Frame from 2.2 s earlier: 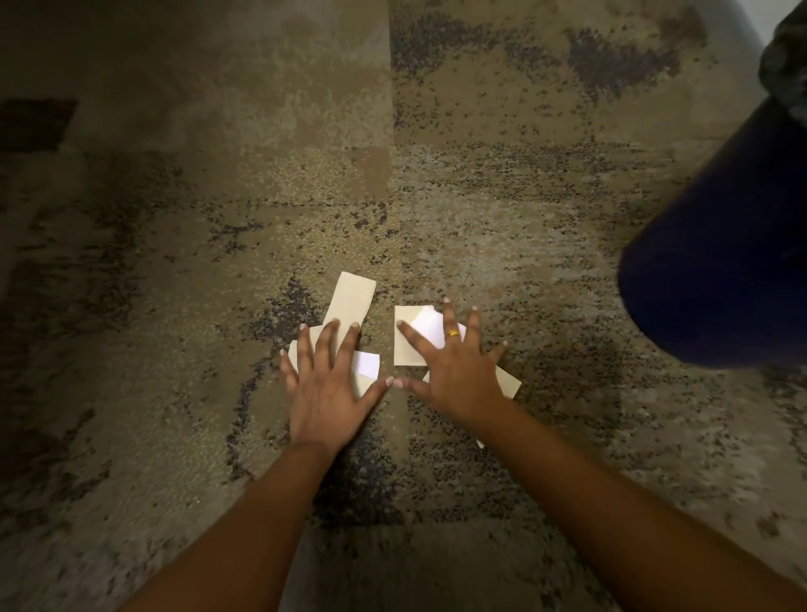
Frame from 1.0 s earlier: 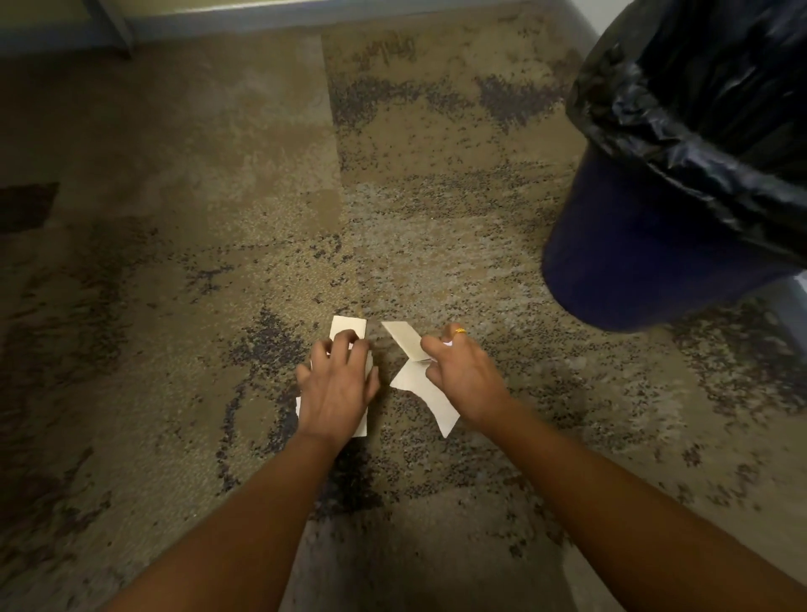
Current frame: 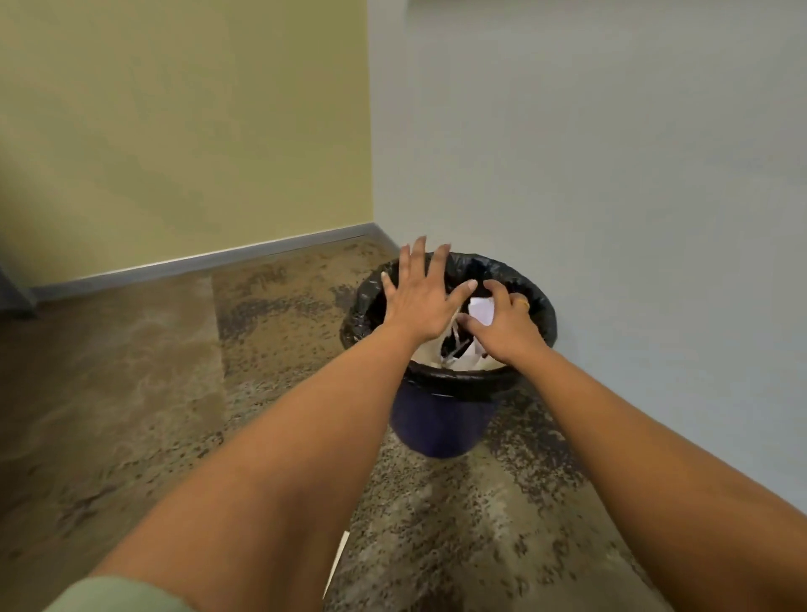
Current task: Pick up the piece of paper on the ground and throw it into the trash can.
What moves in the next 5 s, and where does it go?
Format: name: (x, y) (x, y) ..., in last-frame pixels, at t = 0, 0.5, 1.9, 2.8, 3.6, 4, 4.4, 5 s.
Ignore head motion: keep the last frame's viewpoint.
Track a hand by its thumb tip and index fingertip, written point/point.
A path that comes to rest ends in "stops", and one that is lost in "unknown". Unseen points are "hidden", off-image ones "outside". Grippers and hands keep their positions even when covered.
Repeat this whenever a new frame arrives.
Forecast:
narrow beige paper strip: (226, 518) (226, 518) (235, 515) (288, 423) hidden hidden hidden hidden
wide torn beige paper piece: (338, 559) (338, 559) (309, 541) (321, 424) hidden hidden hidden hidden
left hand: (471, 281)/(446, 246) (378, 357)/(376, 335) (227, 535)/(227, 506) (267, 434)/(278, 413) (429, 333)/(413, 296) (425, 335)/(406, 306) (415, 343)/(408, 321) (414, 350)/(407, 333)
right hand: (459, 312)/(484, 282) (394, 375)/(394, 352) (307, 583)/(306, 546) (339, 433)/(323, 400) (465, 332)/(487, 301) (459, 339)/(462, 317) (465, 361)/(458, 349) (463, 371)/(466, 349)

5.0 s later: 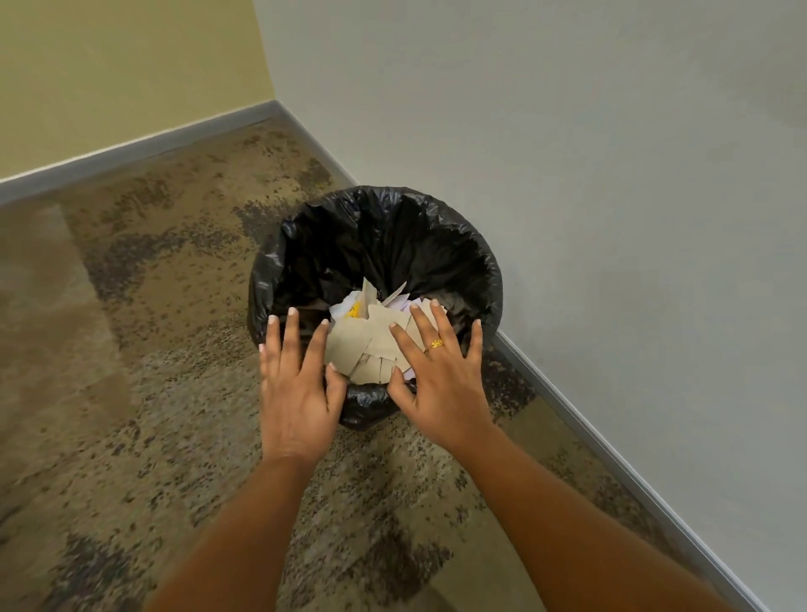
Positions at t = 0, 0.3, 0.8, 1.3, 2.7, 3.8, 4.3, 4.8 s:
blue trash can with black liner: (376, 303) (376, 303) (376, 303) (379, 308) (261, 165) outside outside outside
left hand: (328, 360)/(321, 322) (339, 354)/(311, 319) (317, 339)/(291, 304) (297, 287)/(268, 233) (132, 174)/(133, 119) (117, 35)/(117, 3) (157, 32)/(153, 20) (170, 75)/(181, 76)
right hand: (393, 371)/(396, 332) (393, 364)/(409, 317) (407, 356)/(433, 321) (432, 296)/(454, 250) (369, 162)/(365, 123) (262, 16)/(278, 14) (233, 47)/(240, 36) (194, 81)/(219, 84)

